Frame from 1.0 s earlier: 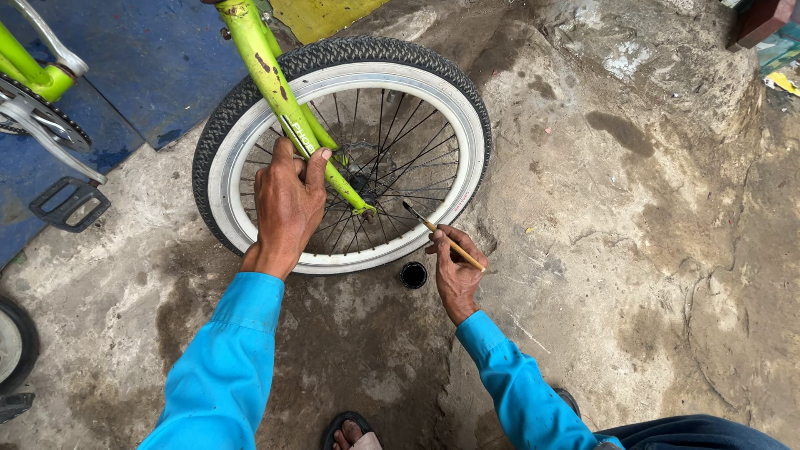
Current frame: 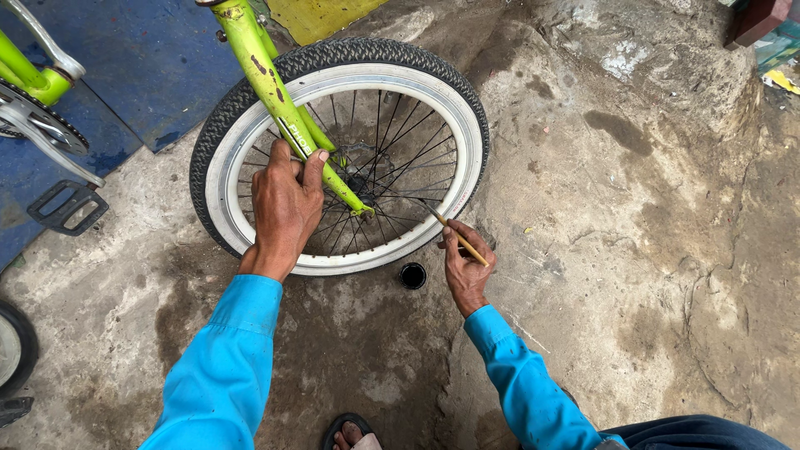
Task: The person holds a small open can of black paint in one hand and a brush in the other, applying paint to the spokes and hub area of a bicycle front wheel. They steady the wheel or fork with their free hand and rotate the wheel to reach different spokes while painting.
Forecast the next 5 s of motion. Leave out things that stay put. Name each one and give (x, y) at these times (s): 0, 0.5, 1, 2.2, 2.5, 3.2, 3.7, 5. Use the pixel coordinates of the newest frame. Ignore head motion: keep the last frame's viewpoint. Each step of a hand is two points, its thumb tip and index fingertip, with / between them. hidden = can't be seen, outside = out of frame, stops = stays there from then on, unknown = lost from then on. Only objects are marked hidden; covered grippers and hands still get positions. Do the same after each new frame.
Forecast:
thin wooden paintbrush: (454, 233) (469, 234) (478, 220) (456, 249) (458, 252) (435, 240) (438, 234) (429, 239)
right hand: (441, 208)/(443, 199) (457, 210)/(463, 201) (468, 199)/(475, 190) (449, 238)/(449, 232) (451, 241)/(449, 236) (426, 237)/(427, 224) (429, 230)/(432, 218) (419, 231)/(424, 217)

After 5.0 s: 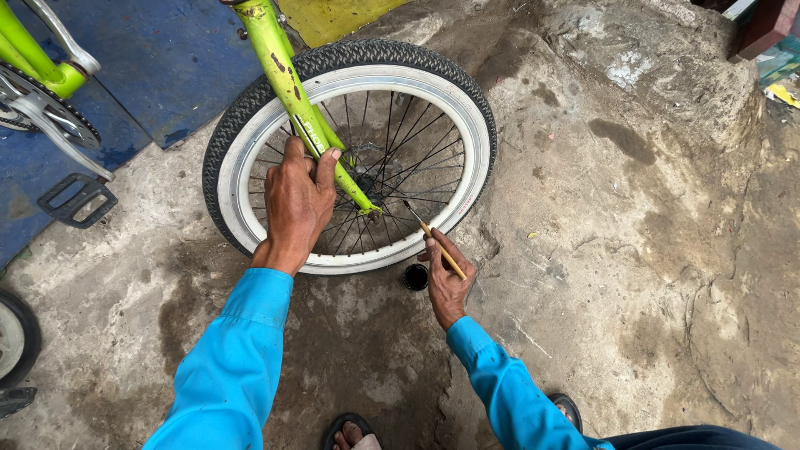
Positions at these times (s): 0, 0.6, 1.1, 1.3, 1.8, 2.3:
thin wooden paintbrush: (435, 240) (441, 229) (443, 230) (454, 235) (455, 238) (449, 239)
right hand: (426, 231)/(430, 218) (445, 211)/(439, 203) (447, 206)/(441, 200) (457, 207)/(450, 202) (458, 208)/(454, 202) (449, 208)/(447, 199)

